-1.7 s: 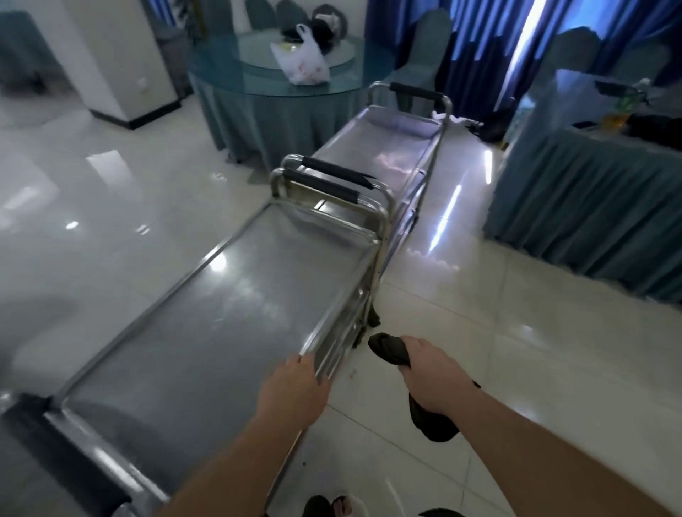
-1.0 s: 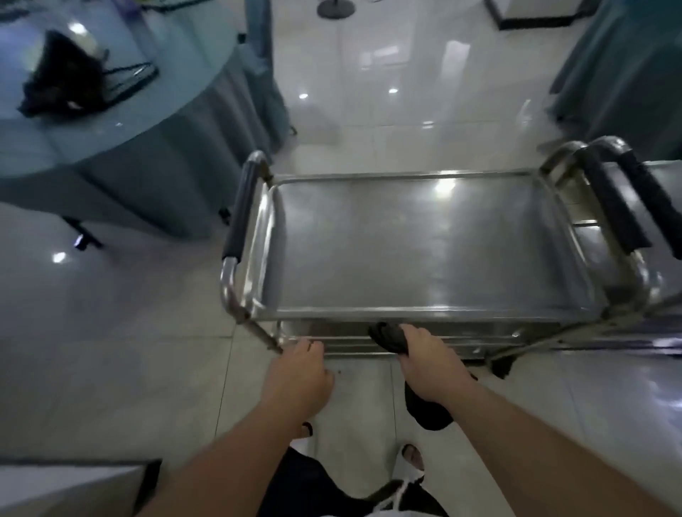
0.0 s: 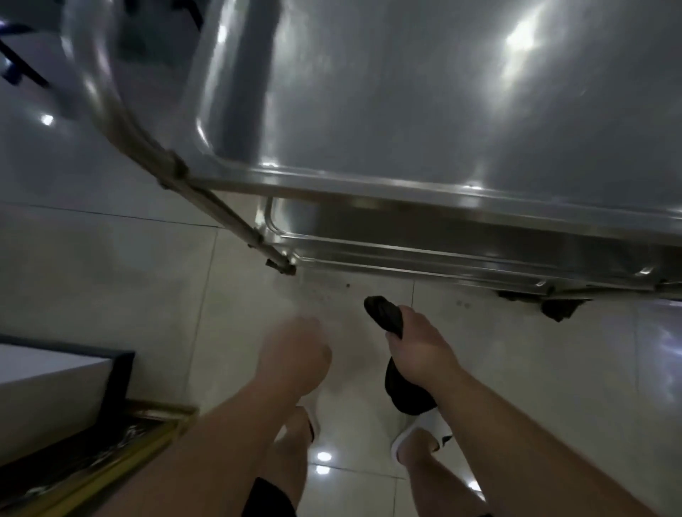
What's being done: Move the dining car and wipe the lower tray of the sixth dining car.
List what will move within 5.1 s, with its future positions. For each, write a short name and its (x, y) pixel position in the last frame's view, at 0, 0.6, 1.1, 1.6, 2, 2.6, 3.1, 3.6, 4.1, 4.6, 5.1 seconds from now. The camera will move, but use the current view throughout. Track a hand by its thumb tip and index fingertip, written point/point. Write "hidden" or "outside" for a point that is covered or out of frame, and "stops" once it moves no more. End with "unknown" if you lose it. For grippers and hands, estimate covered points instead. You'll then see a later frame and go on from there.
dark cleaning cloth: (403, 357) (392, 283) (349, 263) (305, 241) (338, 244) (329, 234) (303, 219) (319, 257) (381, 261) (446, 268) (502, 274)
left hand: (325, 341)/(314, 327) (349, 278)/(343, 268) (319, 277)/(316, 264) (285, 268)/(271, 254) (285, 251)/(283, 257) (283, 253)/(282, 258) (284, 253)/(285, 258) (284, 251)/(282, 254) (335, 279)/(328, 278) (387, 279)/(387, 277) (436, 295)/(446, 273)
right hand: (389, 328)/(393, 315) (380, 268)/(383, 252) (339, 253)/(341, 235) (294, 234)/(298, 223) (331, 236)/(332, 221) (321, 232)/(318, 215) (288, 214)/(290, 194) (310, 256)/(304, 238) (372, 260)/(369, 240) (439, 267)/(440, 247) (497, 273)/(503, 253)

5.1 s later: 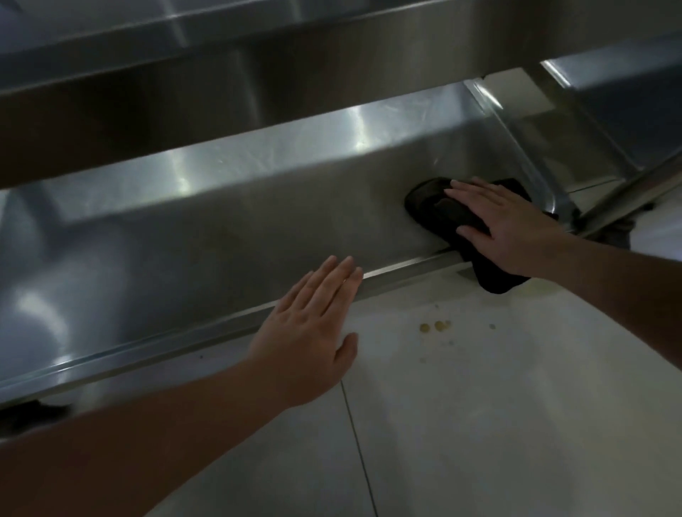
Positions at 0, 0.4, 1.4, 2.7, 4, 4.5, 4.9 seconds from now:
dark cleaning cloth: (469, 229) (501, 224) (423, 173) (171, 298) (148, 225) (238, 258) (336, 231)
left hand: (353, 331)/(352, 271) (380, 326)/(364, 262) (381, 327)/(366, 264) (66, 314)/(46, 283) (21, 310)/(4, 287) (32, 310)/(11, 287) (110, 306)/(86, 270)
right hand: (458, 228)/(447, 189) (480, 203)/(498, 170) (409, 159)/(412, 127) (156, 311)/(137, 270) (121, 219)/(143, 187) (218, 258)/(216, 219) (315, 220)/(331, 186)

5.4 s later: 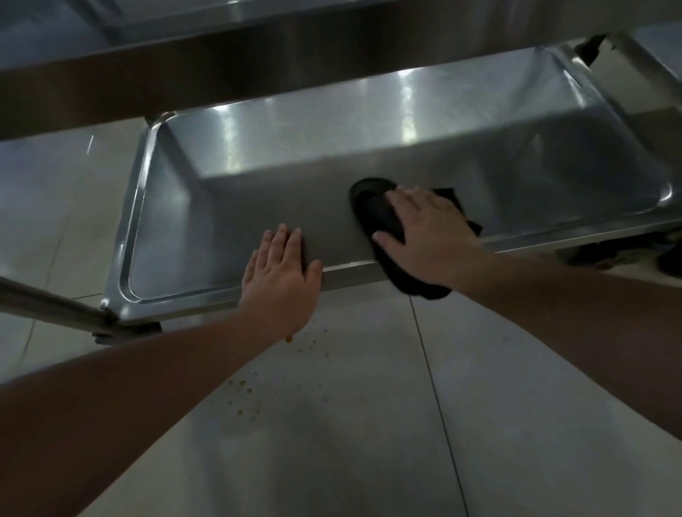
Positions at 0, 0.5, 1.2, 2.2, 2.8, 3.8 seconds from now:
dark cleaning cloth: (405, 236) (400, 311) hidden hidden hidden hidden
left hand: (316, 257)/(295, 225) (321, 309)/(304, 265) unknown
right hand: (376, 229)/(391, 190) (390, 319)/(373, 287) unknown

